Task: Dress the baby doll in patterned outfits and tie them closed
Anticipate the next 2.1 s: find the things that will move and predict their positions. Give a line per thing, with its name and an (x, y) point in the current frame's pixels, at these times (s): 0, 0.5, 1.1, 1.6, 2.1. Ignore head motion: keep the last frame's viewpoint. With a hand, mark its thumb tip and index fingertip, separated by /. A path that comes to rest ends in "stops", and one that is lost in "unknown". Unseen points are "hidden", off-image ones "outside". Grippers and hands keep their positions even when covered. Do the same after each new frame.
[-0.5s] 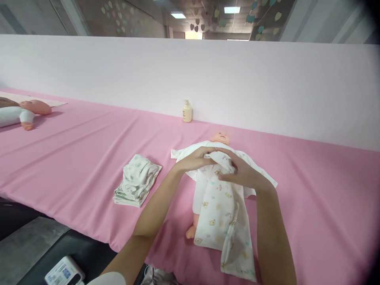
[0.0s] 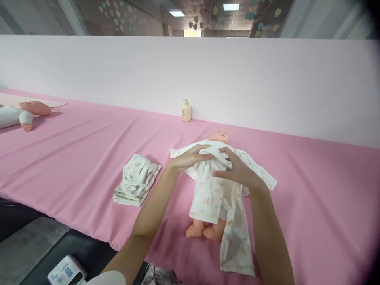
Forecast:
patterned white baby pants: (221, 196) (220, 193) (218, 192) (220, 188) (221, 187)
left hand: (217, 157)/(222, 151) (218, 168)/(218, 163) (211, 163)/(215, 159) (214, 164)/(217, 149) (219, 154)/(215, 150)
right hand: (214, 171)/(215, 154) (218, 153)/(219, 152) (211, 168)/(208, 161) (222, 157)/(211, 155) unknown

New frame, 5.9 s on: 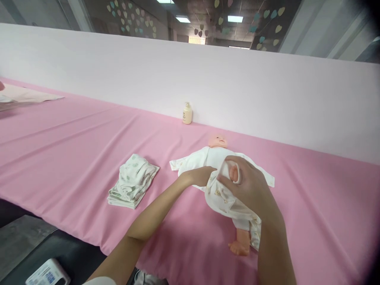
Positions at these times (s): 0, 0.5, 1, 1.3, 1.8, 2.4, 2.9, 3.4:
patterned white baby pants: (229, 198) (226, 194) (217, 193) (213, 207) (206, 197) (204, 200) (204, 199) (203, 206)
right hand: (222, 176)/(224, 164) (225, 182)/(225, 166) (189, 183)/(184, 177) (185, 213)/(180, 203) (215, 171)/(212, 162) (211, 164)/(210, 167) (212, 172)/(207, 169) (210, 175)/(207, 171)

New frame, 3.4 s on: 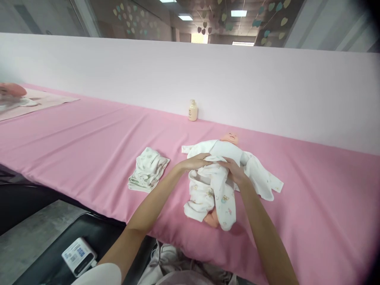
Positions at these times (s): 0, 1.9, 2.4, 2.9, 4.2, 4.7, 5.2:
patterned white baby pants: (211, 190) (215, 208) (215, 209) (214, 203) (208, 204) (213, 202) (213, 200)
right hand: (216, 163)/(213, 161) (231, 208)/(232, 195) (231, 210)/(233, 197) (223, 206)/(227, 189) (216, 200)/(216, 186) (224, 189)/(221, 182) (225, 186)/(221, 180)

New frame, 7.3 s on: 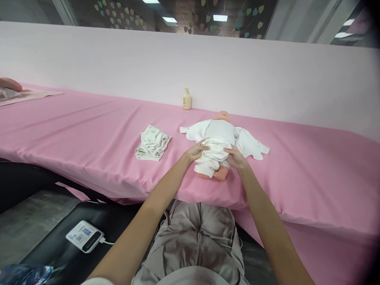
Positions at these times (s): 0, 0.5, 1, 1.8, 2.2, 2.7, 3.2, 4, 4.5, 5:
left hand: (211, 149)/(216, 139) (216, 148)/(218, 142) (215, 149)/(219, 143) (214, 145)/(213, 146) (214, 143)/(205, 148) (210, 139)/(208, 142) (205, 156)/(218, 152) (221, 139)/(219, 144) (217, 150)/(220, 149) (223, 143)/(222, 141)
right hand: (223, 149)/(219, 140) (222, 152)/(218, 144) (224, 154)/(222, 148) (226, 147)/(223, 137) (224, 145)/(225, 139) (219, 156)/(217, 147) (221, 147)/(226, 138) (223, 147)/(224, 142) (222, 149)/(222, 144) (222, 149)/(222, 145)

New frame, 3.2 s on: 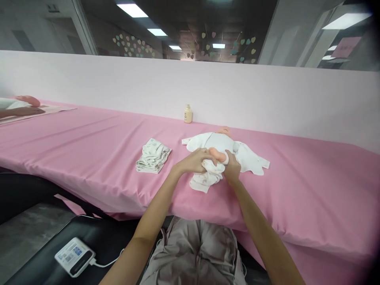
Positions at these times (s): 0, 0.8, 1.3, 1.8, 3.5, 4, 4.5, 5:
patterned white baby pants: (208, 173) (206, 175) (212, 175) (210, 174) (211, 164) (211, 172) (213, 170) (217, 166)
left hand: (204, 169)/(216, 166) (219, 153)/(217, 158) (215, 164)/(218, 163) (221, 157)/(220, 155) (219, 173)/(224, 173) (211, 169)/(221, 169) (217, 163)/(212, 165) (221, 172)/(219, 157)
right hand: (220, 160)/(225, 152) (222, 161)/(223, 155) (221, 162)/(221, 157) (221, 163)/(221, 159) unknown

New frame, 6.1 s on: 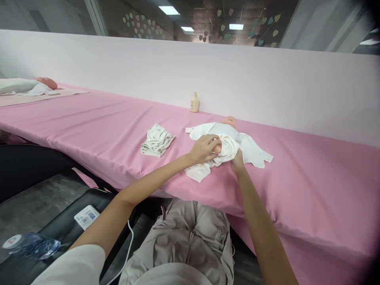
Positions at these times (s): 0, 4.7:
patterned white baby pants: (217, 155) (210, 163)
right hand: (226, 147)/(228, 140) (229, 147)/(226, 148)

